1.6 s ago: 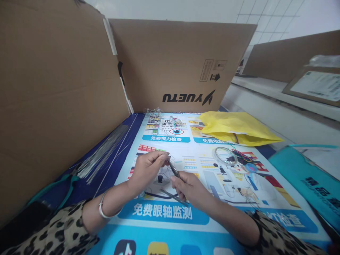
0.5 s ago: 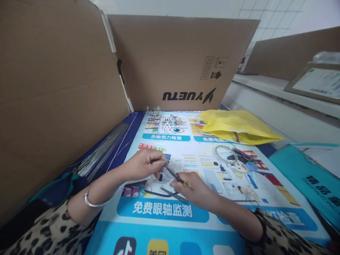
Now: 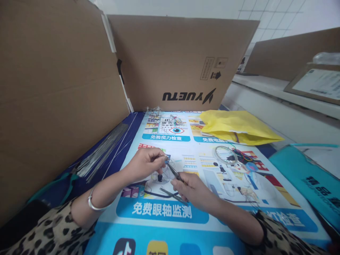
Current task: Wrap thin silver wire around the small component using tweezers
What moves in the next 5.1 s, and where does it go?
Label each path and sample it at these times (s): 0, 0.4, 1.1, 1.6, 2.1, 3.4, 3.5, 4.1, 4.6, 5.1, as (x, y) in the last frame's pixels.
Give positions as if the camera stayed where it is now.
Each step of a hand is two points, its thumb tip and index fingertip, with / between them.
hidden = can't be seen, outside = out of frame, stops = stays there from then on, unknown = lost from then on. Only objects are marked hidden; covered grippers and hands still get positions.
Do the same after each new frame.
small metal pliers: (175, 172) (175, 171) (176, 172) (177, 175) (182, 176) (175, 151) (175, 152) (170, 154) (169, 153) (168, 152)
thin silver wire frame: (164, 175) (164, 176) (164, 176) (163, 175) (164, 173) (163, 165) stops
left hand: (167, 159)/(164, 166) (168, 159)/(167, 166) (167, 162)/(168, 167) (164, 163)/(164, 170) (160, 162)/(160, 168) (158, 146)/(159, 149) (158, 147)/(159, 150) (158, 154)/(160, 156) stops
right hand: (172, 179)/(179, 190) (172, 178)/(177, 187) (171, 179)/(176, 190) (173, 184)/(185, 190) (180, 180)/(186, 184) (170, 153)/(170, 155) (168, 154)/(169, 157) (168, 155)/(167, 156) (168, 154)/(166, 155) (168, 153)/(165, 153)

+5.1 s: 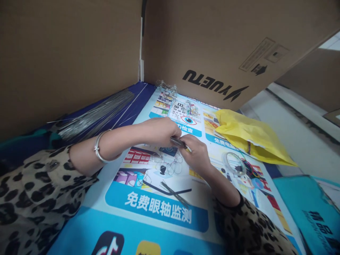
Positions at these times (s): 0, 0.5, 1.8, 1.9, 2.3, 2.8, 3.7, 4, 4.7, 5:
small metal pliers: (180, 143) (179, 142) (174, 142) (175, 142) (175, 143) (175, 144) (182, 146) (181, 155) (177, 157) (177, 155)
thin silver wire frame: (171, 159) (170, 160) (170, 161) (171, 162) (171, 162) (171, 162) (169, 162) (165, 163) stops
right hand: (180, 145)/(176, 144) (179, 144)/(177, 143) (180, 144)/(175, 143) (180, 143)/(174, 143) (179, 144)/(174, 144) (178, 144)/(175, 144) (180, 152)/(181, 147) (182, 160)/(184, 156) stops

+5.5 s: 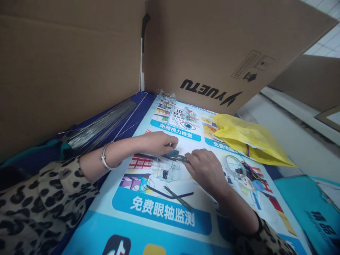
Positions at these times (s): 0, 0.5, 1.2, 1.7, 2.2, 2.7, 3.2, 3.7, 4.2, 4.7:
thin silver wire frame: (167, 168) (167, 169) (168, 169) (168, 170) (168, 170) (169, 171) (171, 171) stops
left hand: (170, 149)/(169, 152) (171, 152)/(171, 154) (171, 152)/(169, 155) (171, 154)/(169, 156) (171, 154)/(170, 156) (171, 155)/(169, 157) (171, 155)/(168, 158) (171, 155)/(169, 158) (172, 156)/(169, 160) (171, 157)/(170, 161)

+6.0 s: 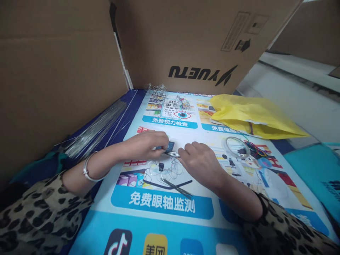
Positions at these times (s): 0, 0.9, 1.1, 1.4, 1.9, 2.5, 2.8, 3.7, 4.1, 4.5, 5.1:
small metal pliers: (176, 155) (176, 155) (176, 155) (176, 157) (185, 154) (183, 152) stops
left hand: (164, 151)/(164, 154) (164, 152)/(163, 156) (163, 152)/(163, 157) (164, 152)/(164, 157) (164, 149)/(163, 152) (166, 152)/(166, 153) (163, 157)/(167, 151) stops
right hand: (183, 155)/(183, 157) (186, 156)/(184, 155) (185, 156)/(182, 154) (186, 156)/(185, 159) (188, 156)/(191, 154) stops

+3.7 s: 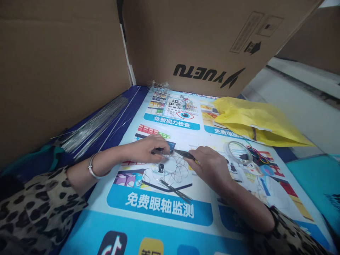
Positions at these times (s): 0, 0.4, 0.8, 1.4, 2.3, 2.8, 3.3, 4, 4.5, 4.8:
small metal pliers: (185, 154) (183, 155) (182, 156) (183, 155) (183, 155) (188, 163) (186, 169) (188, 166) stops
thin black strip: (157, 151) (156, 151) (157, 151) (157, 152) (133, 171) (132, 172) (131, 172) (142, 137) (146, 138) (145, 137)
left hand: (165, 159)/(167, 157) (164, 158)/(165, 158) (165, 158)/(166, 158) (164, 159)/(166, 159) (169, 153)/(170, 155) (165, 147)/(164, 150) (168, 149)/(167, 153) (170, 156)/(170, 161) (170, 162)/(168, 167) (166, 162)/(164, 170)
right hand: (186, 158)/(190, 157) (185, 159)/(189, 157) (185, 160)/(189, 158) (187, 157)/(191, 157) (185, 158)/(190, 158) (189, 165)/(193, 165) (196, 171)/(197, 175) (198, 167)/(198, 171) stops

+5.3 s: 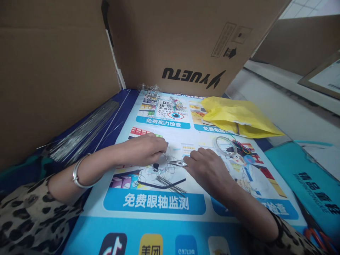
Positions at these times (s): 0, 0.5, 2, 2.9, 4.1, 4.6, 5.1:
right hand: (187, 163)/(189, 167) (183, 164)/(188, 164) (188, 161)/(189, 164) (187, 161)/(189, 164) (181, 164)/(185, 165) (179, 163)/(184, 165) (177, 164)/(181, 164)

